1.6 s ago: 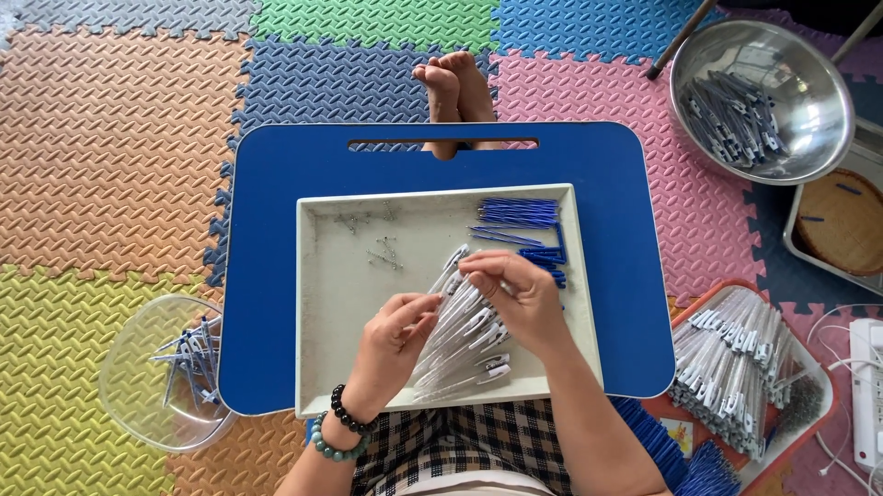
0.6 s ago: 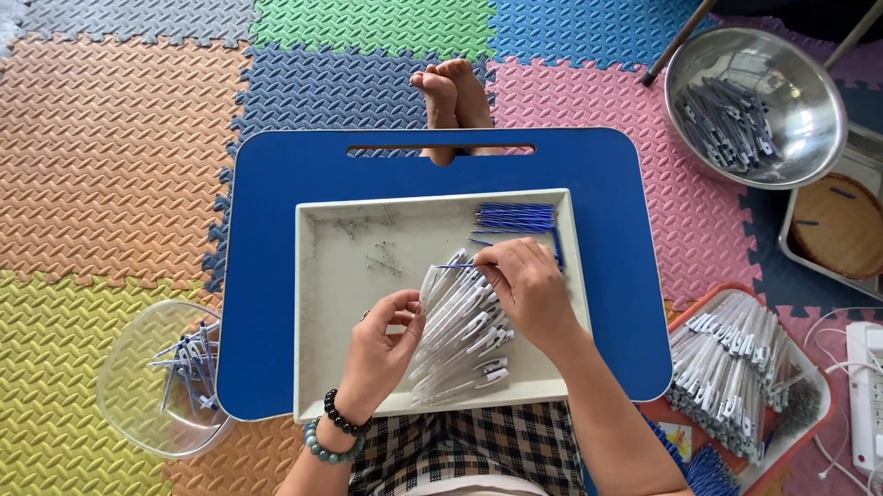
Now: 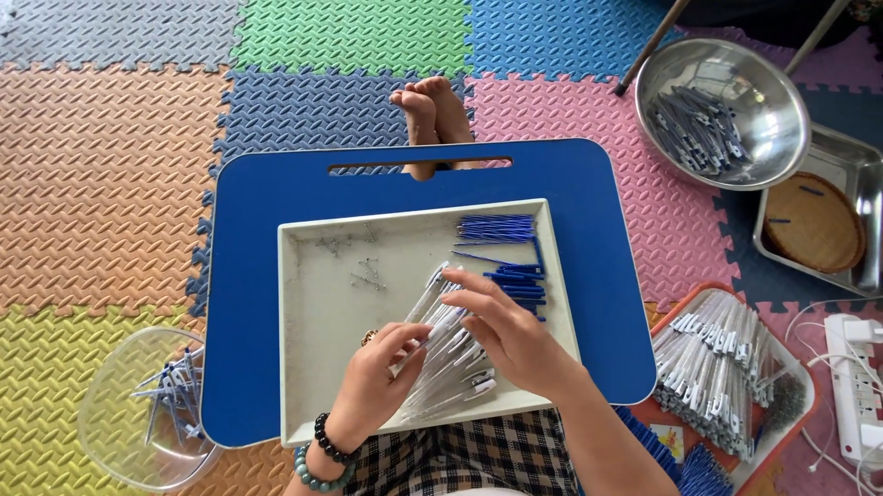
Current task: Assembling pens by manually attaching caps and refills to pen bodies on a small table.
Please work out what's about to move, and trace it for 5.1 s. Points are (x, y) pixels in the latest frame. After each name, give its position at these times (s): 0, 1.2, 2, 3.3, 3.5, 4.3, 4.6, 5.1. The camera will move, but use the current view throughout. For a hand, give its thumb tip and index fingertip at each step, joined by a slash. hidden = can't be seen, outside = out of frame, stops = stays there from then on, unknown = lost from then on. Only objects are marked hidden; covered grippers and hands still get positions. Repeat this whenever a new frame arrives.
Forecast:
clear pen barrel with white clip: (432, 325) (387, 308) (389, 304) (438, 308) (434, 306) (353, 291) (152, 359) hidden
blue pen cap: hidden (542, 279) (538, 276) (460, 278) (460, 275) hidden hidden hidden
left hand: (424, 359)/(432, 333) (405, 323)/(364, 273) (401, 314)/(361, 265) (431, 336)/(432, 309) (430, 332)/(431, 304) (351, 316)/(341, 296) (155, 381)/(148, 373) (334, 318)/(331, 301)
right hand: (465, 325)/(445, 302) (540, 286)/(535, 273) (546, 285)/(533, 270) (472, 272)/(473, 259) (471, 274)/(460, 265) (478, 258)/(478, 222) (420, 270)/(415, 264) (401, 274)/(396, 272)

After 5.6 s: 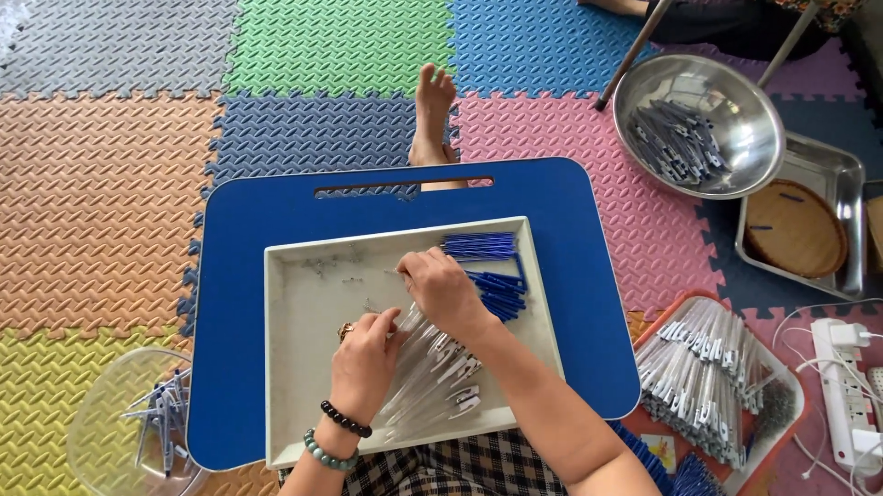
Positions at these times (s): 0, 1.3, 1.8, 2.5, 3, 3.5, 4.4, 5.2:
clear pen barrel with white clip: hidden (422, 318) (426, 321) (378, 305) (392, 310) (410, 315) (395, 319) (414, 330)
thin blue ink refill: hidden hidden hidden hidden (485, 262) (460, 293) hidden hidden
blue pen cap: (491, 340) (491, 340) (491, 340) (491, 340) (491, 340) (491, 340) (491, 338) (483, 294)
left hand: (400, 334)/(397, 312) (419, 356)/(421, 322) (422, 359)/(426, 327) (385, 342)/(376, 313) (391, 340)/(388, 315) (397, 346)/(400, 323) (407, 351)/(382, 297) (421, 363)/(407, 305)
right hand: (406, 277)/(404, 271) (437, 303)/(438, 291) (447, 313)/(441, 301) (503, 260)/(498, 247) (498, 262)/(499, 260) (487, 291)/(482, 283) (501, 340)/(497, 326) (489, 305)/(479, 295)

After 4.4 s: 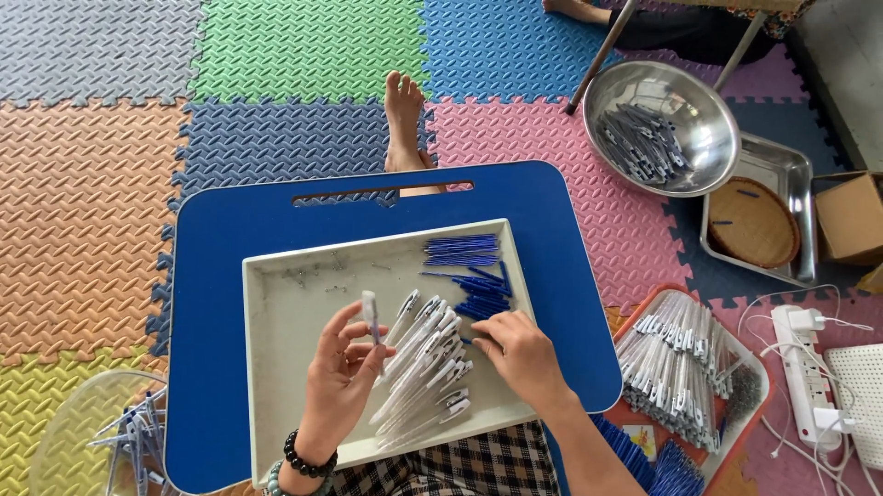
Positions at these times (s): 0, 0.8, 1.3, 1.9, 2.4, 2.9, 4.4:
clear pen barrel with white clip: (373, 325) (392, 336) (399, 334) (397, 333) (393, 333) (383, 333) hidden
blue pen cap: (469, 340) (460, 297) (421, 308) (420, 300) (415, 303) (400, 304) hidden
left hand: (385, 358)/(358, 304) (400, 369)/(384, 311) (392, 361)/(394, 332) (389, 359)/(393, 336) (385, 356)/(387, 338) (375, 358)/(377, 342) (389, 362)/(392, 332)
right hand: (479, 342)/(475, 328) (466, 308)/(456, 298) (430, 310)/(428, 304) (432, 284)/(432, 278) (419, 296)/(417, 296) (407, 299)/(402, 299) (425, 288)/(430, 274)

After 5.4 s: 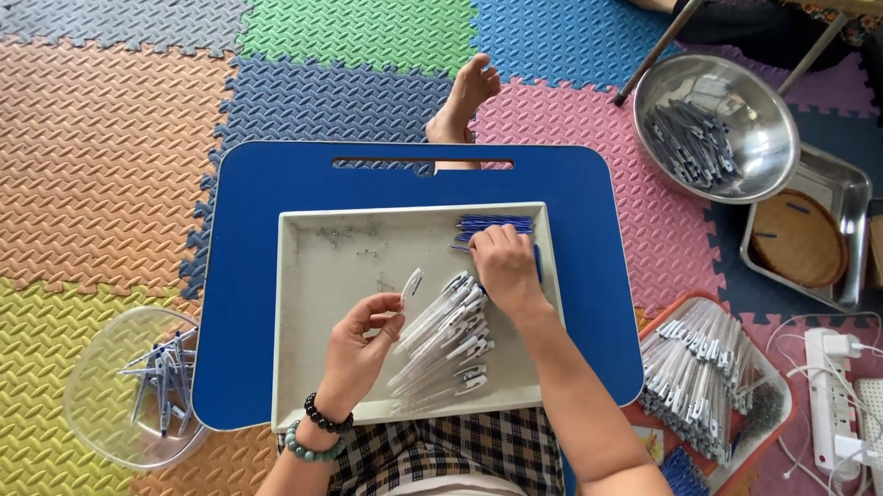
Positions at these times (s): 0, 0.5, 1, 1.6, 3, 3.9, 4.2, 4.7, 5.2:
clear pen barrel with white clip: (407, 292) (409, 294) (424, 313) (409, 305) (434, 316) (434, 320) (434, 322) (154, 337) hidden
thin blue ink refill: (464, 248) (441, 272) hidden hidden hidden hidden hidden hidden hidden
blue pen cap: hidden hidden hidden (498, 294) (459, 288) hidden hidden hidden hidden
left hand: (401, 323)/(401, 299) (401, 325)/(402, 301) (413, 336)/(420, 315) (411, 333)/(410, 299) (421, 338)/(432, 309) (425, 346)/(430, 324) (427, 349)/(431, 326) (155, 367)/(148, 352) (400, 318)/(406, 303)
right hand: (475, 247)/(474, 247) (454, 271)/(453, 267) (444, 302)/(444, 296) (509, 299)/(512, 291) (469, 280)/(467, 276) (457, 286)/(452, 283) (455, 289)/(448, 286) (386, 284)/(390, 280) (450, 248)/(440, 236)

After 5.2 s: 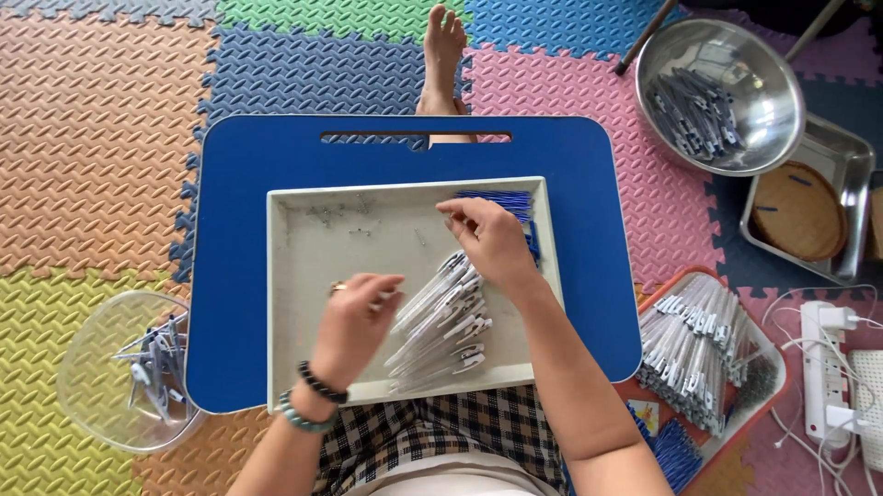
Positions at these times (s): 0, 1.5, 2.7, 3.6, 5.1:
blue pen cap: hidden hidden hidden (467, 240) (455, 263)
left hand: (398, 295)/(404, 280) (412, 308)/(416, 290) (403, 305)/(416, 289) (397, 303)/(408, 281) (416, 315)/(428, 293)
right hand: (448, 223)/(438, 210) (437, 268)/(435, 258) (490, 245)/(470, 245) (464, 246)/(462, 240) (462, 248)/(463, 248)

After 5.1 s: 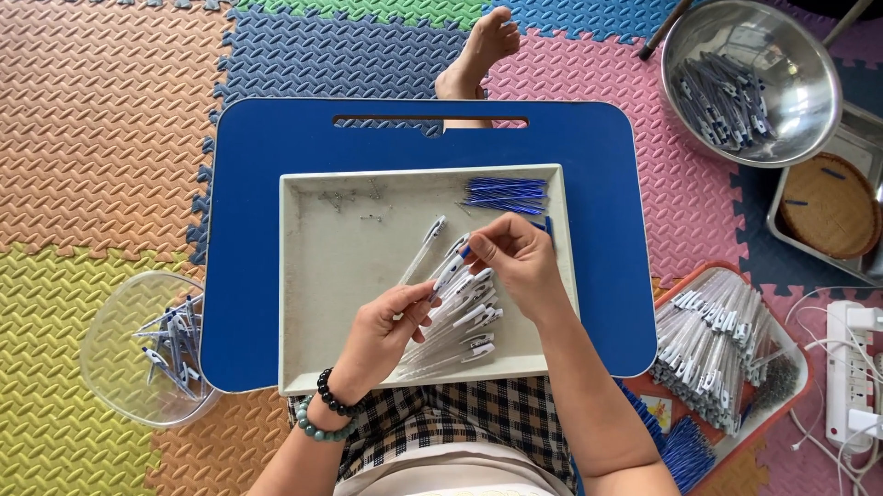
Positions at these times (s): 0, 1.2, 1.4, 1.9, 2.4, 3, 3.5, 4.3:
clear pen barrel with white clip: (441, 281) (142, 302) hidden hidden hidden hidden hidden hidden
clear pen barrel with white clip: (424, 249) (424, 249) (424, 249) (425, 245) (440, 219) (449, 215) (434, 206) (451, 217)
left hand: (426, 304)/(439, 282) (138, 329)/(135, 312) (160, 318)/(131, 302) (412, 267)/(411, 244) (426, 253)/(429, 234) (429, 255)/(433, 235) (420, 248)/(419, 230) (430, 255)/(432, 233)
right hand: (475, 237)/(475, 237) (464, 206)/(462, 199) (462, 209)/(461, 203) (466, 209)/(467, 198) (482, 193)/(482, 183) (465, 203)/(467, 199) (505, 205)/(504, 199) (492, 207)/(484, 201)

